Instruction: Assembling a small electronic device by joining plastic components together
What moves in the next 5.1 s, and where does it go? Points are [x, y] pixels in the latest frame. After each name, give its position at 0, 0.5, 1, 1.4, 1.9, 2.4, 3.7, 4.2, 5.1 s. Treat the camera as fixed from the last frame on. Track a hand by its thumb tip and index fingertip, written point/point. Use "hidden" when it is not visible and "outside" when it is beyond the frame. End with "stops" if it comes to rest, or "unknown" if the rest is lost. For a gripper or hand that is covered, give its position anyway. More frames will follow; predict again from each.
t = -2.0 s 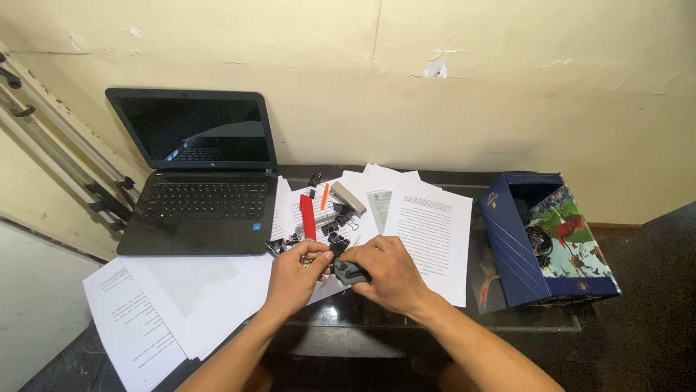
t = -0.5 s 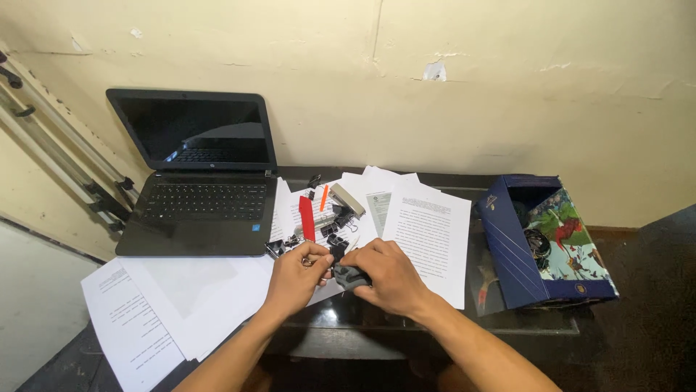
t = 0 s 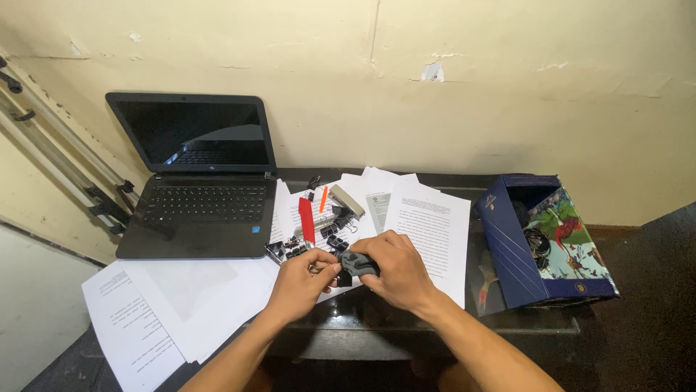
large black binder clip: [343, 275] [345, 276] [344, 277] [329, 253] [336, 272] [330, 253] [353, 273] [342, 263] [338, 256]
folded grey cloth: [359, 265] [362, 260] [362, 260] [346, 276] [352, 267] [362, 262] [373, 267] [365, 268] [362, 269]
left hand: [338, 269]/[336, 265] [340, 271]/[338, 266] [339, 271]/[337, 265] [322, 256]/[322, 251] [331, 267]/[331, 263] [320, 252]/[320, 246] [350, 273]/[348, 269] [338, 262]/[334, 255] [334, 258]/[331, 255]
right hand: [363, 270]/[355, 252] [366, 267]/[357, 248] [365, 268]/[358, 247] [345, 281]/[337, 263] [354, 268]/[347, 254] [362, 268]/[356, 247] [362, 256]/[366, 240] [356, 268]/[356, 242] [351, 268]/[355, 250]

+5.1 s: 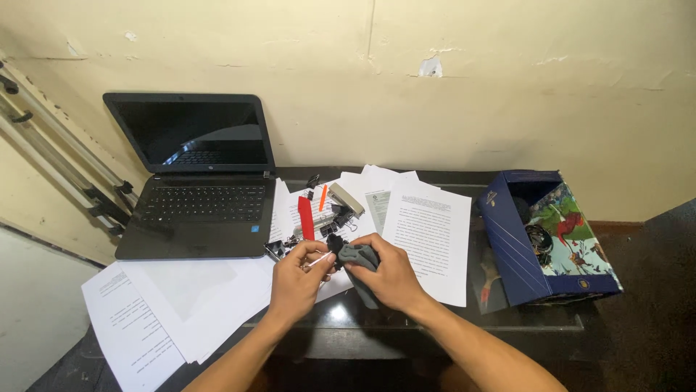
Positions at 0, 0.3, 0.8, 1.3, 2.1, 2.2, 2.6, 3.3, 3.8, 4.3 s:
large black binder clip: [336, 255] [348, 265] [346, 264] [348, 266] [328, 246] [329, 248] [347, 271] [340, 265] stops
left hand: [332, 256]/[329, 254] [344, 266]/[343, 264] [343, 266]/[340, 263] [346, 267]/[342, 265] [324, 252]/[320, 249] [324, 253]/[321, 250] [344, 272]/[340, 269] [340, 267]/[335, 255] stops

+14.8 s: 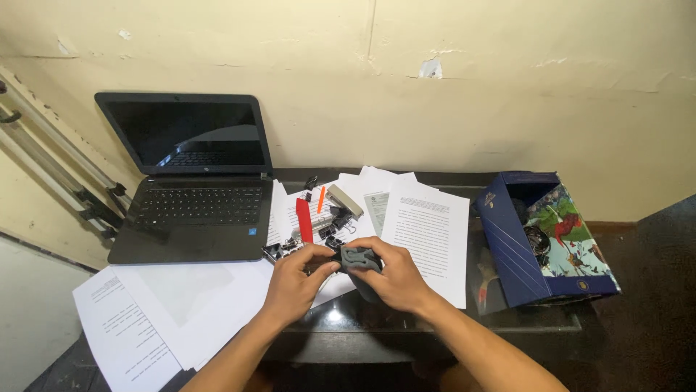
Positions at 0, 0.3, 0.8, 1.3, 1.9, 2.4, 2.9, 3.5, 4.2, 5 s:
large black binder clip: [337, 261] [331, 257] [331, 255] [336, 261] [334, 259] [335, 260] [338, 260] [334, 256] [349, 269] [340, 258]
left hand: [337, 266]/[334, 255] [329, 260]/[326, 250] [328, 259]/[325, 252] [335, 265]/[334, 259] [332, 260]/[330, 255] [335, 264]/[333, 257] [337, 265]/[335, 258] [329, 256]/[327, 243] [343, 269]/[345, 258] [336, 263]/[337, 251]
right hand: [350, 267]/[347, 243] [348, 272]/[346, 247] [350, 271]/[345, 252] [350, 266]/[348, 246] [352, 270]/[347, 250] [350, 267]/[348, 247] [351, 267]/[349, 246] [351, 270]/[348, 243] [355, 258]/[365, 237] [352, 261]/[359, 242]

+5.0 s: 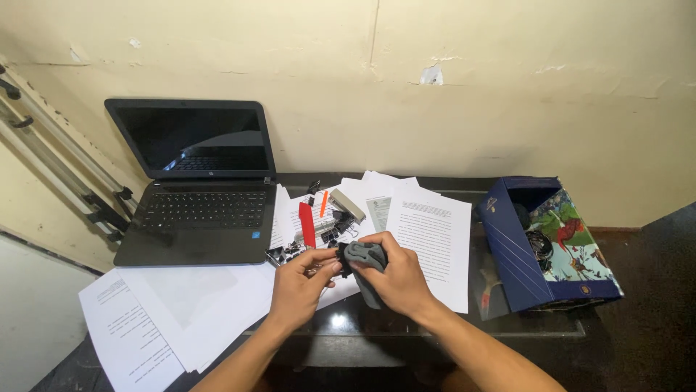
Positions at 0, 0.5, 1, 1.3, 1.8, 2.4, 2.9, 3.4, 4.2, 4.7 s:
large black binder clip: [343, 261] [345, 263] [348, 268] [342, 278] [342, 278] [346, 276] [332, 256] [331, 255] [344, 276] [330, 251]
folded grey cloth: [365, 266] [366, 266] [370, 257] [354, 269] [357, 264] [360, 258] [347, 277] [347, 279] [357, 264] [349, 282]
left hand: [338, 266]/[339, 255] [341, 265]/[340, 259] [341, 268]/[341, 255] [339, 272]/[338, 262] [338, 272]/[336, 262] [341, 269]/[341, 261] [324, 258]/[324, 250] [323, 255]/[323, 246] [340, 268]/[339, 259] [322, 251]/[321, 243]
right hand: [354, 264]/[361, 245] [355, 263]/[362, 245] [367, 261]/[363, 238] [358, 273]/[348, 257] [358, 269]/[350, 252] [363, 263]/[354, 249] [351, 284]/[340, 265] [349, 283]/[339, 268] [358, 268]/[350, 252] [353, 290]/[341, 271]

